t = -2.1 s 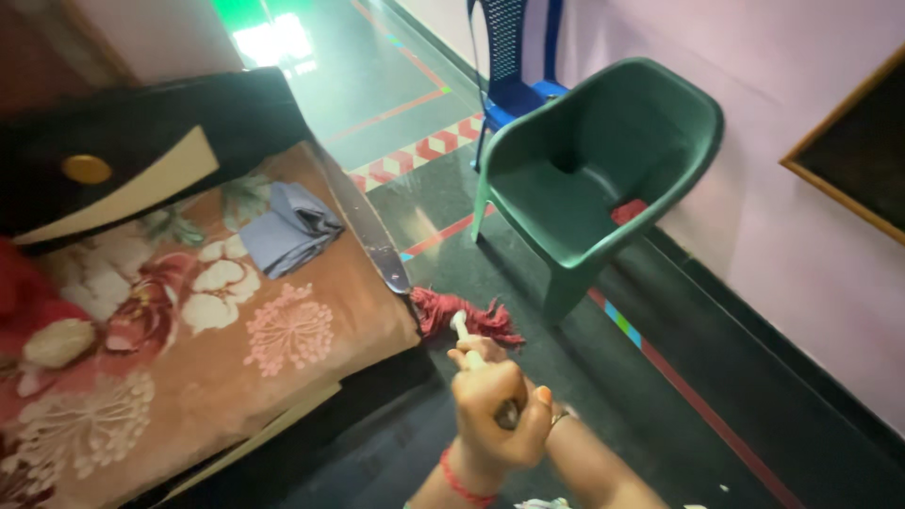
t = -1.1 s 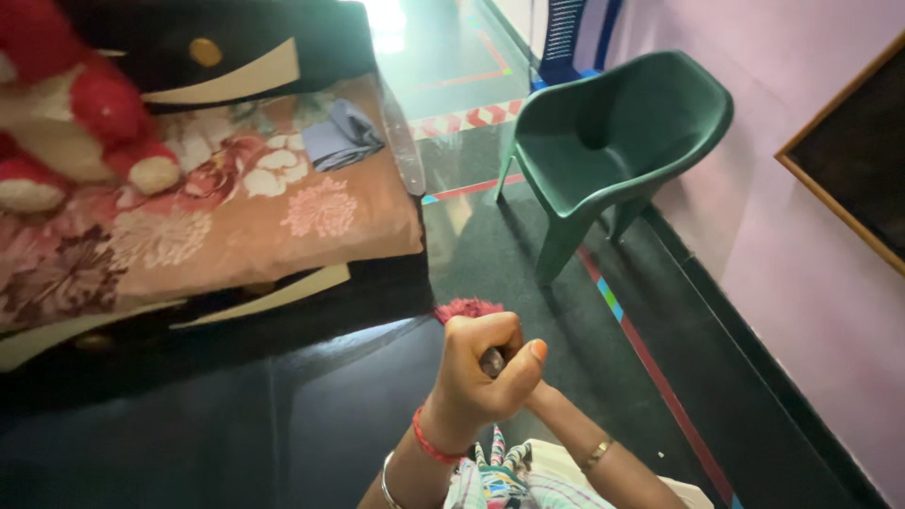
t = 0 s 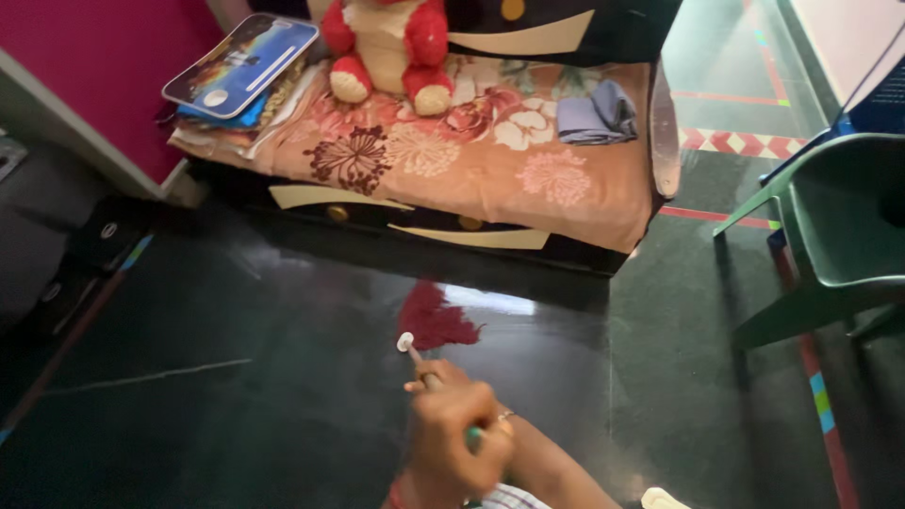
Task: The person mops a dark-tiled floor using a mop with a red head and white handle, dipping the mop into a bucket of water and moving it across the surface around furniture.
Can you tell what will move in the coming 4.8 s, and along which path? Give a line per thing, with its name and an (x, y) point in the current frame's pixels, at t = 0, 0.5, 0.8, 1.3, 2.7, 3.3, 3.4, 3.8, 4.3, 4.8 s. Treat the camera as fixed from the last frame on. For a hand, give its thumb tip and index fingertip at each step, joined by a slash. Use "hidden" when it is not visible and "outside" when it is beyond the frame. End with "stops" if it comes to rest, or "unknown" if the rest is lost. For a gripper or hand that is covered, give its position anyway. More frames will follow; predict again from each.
red string mop with white handle: (409, 344) (527, 358) (674, 423) (576, 429) outside outside outside outside outside outside
left hand: (494, 422)/(480, 424) (570, 420)/(558, 430) (717, 490)/(707, 481) outside outside outside outside outside outside outside
right hand: (423, 394)/(424, 385) (498, 384)/(490, 377) (618, 405)/(613, 393) (566, 431)/(552, 421) outside outside outside outside outside outside

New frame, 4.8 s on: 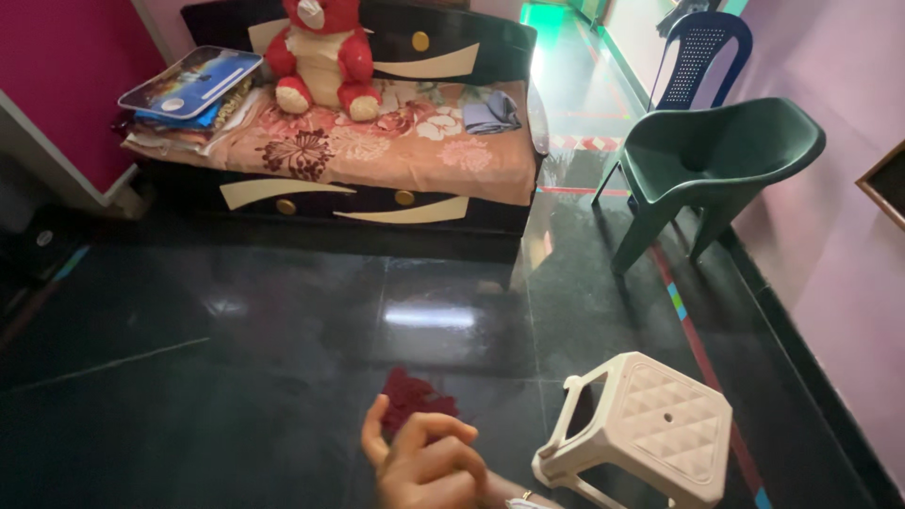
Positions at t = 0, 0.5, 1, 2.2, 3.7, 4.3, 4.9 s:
red string mop with white handle: (417, 404) (542, 388) (535, 371) (535, 372) (489, 291) (450, 341) (408, 329)
left hand: (483, 502)/(466, 500) outside/(595, 507) (551, 408)/(535, 407) (616, 439)/(576, 436) (562, 408)/(546, 416) (578, 388)/(549, 398) (522, 395)/(498, 404)
right hand: (425, 440)/(413, 432) (541, 421)/(536, 414) (485, 416)/(490, 410) (513, 402)/(527, 391) (509, 381)/(503, 356) (475, 374)/(481, 380) (428, 386)/(444, 382)

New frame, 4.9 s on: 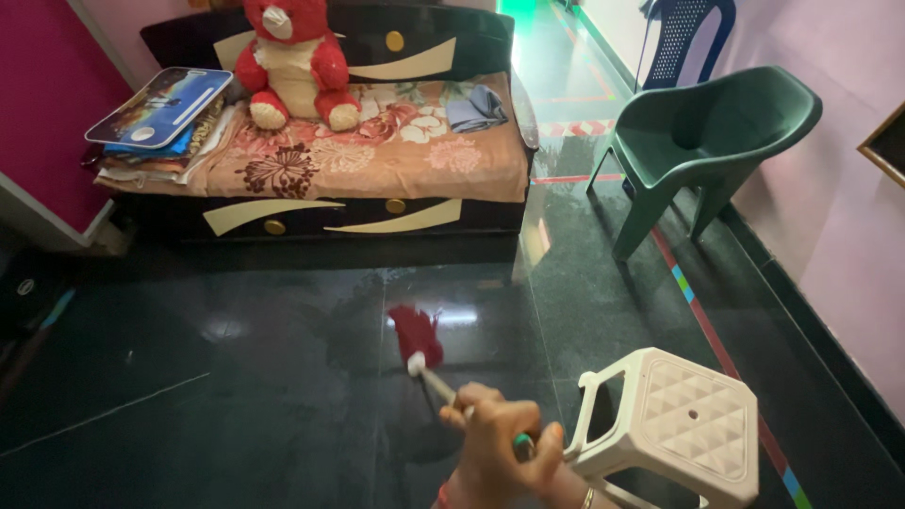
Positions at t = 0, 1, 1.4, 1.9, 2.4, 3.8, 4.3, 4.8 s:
red string mop with white handle: (419, 366) (438, 329) (498, 312) (552, 340) (614, 354) (761, 355) (727, 309) (791, 283)
left hand: (552, 436)/(525, 448) (465, 469)/(444, 463) (486, 417)/(472, 414) (535, 453)/(519, 446) (625, 436)/(603, 440) (758, 441)/(751, 443) (757, 314)/(741, 312) (806, 322)/(798, 313)
right hand: (445, 421)/(462, 415) (429, 420)/(446, 422) (469, 376)/(483, 382) (508, 398)/(514, 399) (556, 388)/(573, 398) (670, 399)/(683, 405) (644, 330)/(653, 339) (710, 320)/(714, 335)

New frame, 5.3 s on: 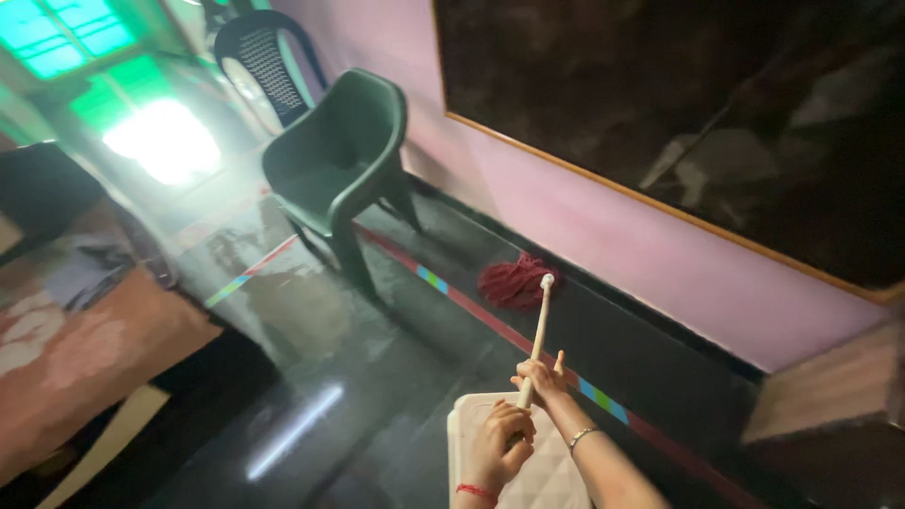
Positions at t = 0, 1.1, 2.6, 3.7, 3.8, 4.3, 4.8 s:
red string mop with white handle: (546, 288) (682, 479) (472, 390) outside outside outside outside
left hand: (528, 445)/(526, 437) outside outside outside outside outside outside
right hand: (513, 378)/(522, 380) (604, 491)/outside (440, 449)/(451, 456) outside outside outside outside

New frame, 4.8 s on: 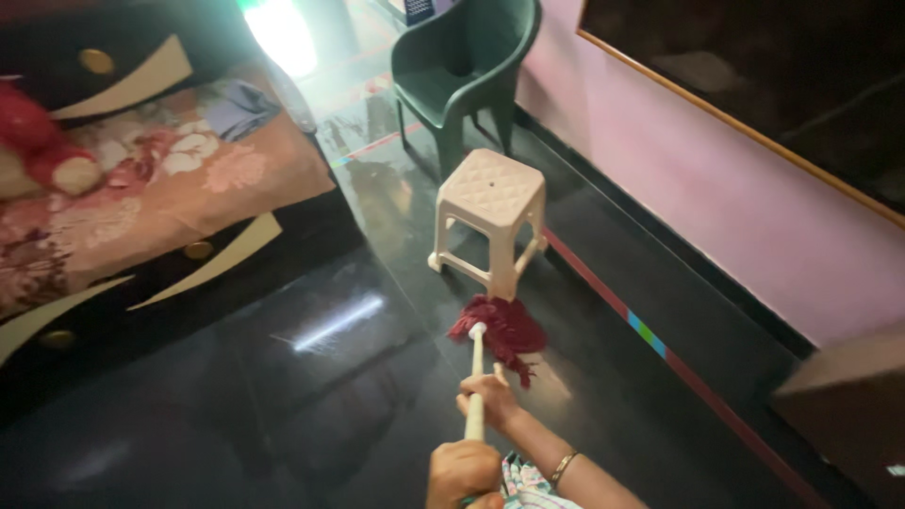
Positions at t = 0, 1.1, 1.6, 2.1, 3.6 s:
red string mop with white handle: (478, 335) (478, 237) (461, 285) (607, 254) (480, 289)
left hand: (503, 502)/(479, 488) (498, 351)/(489, 350) (439, 364)/(426, 372) (553, 300)/(554, 312) (491, 328)/(484, 345)
right hand: (460, 401)/(470, 402) (461, 327)/(467, 320) (432, 377)/(441, 369) (555, 309)/(565, 310) (461, 354)/(474, 348)

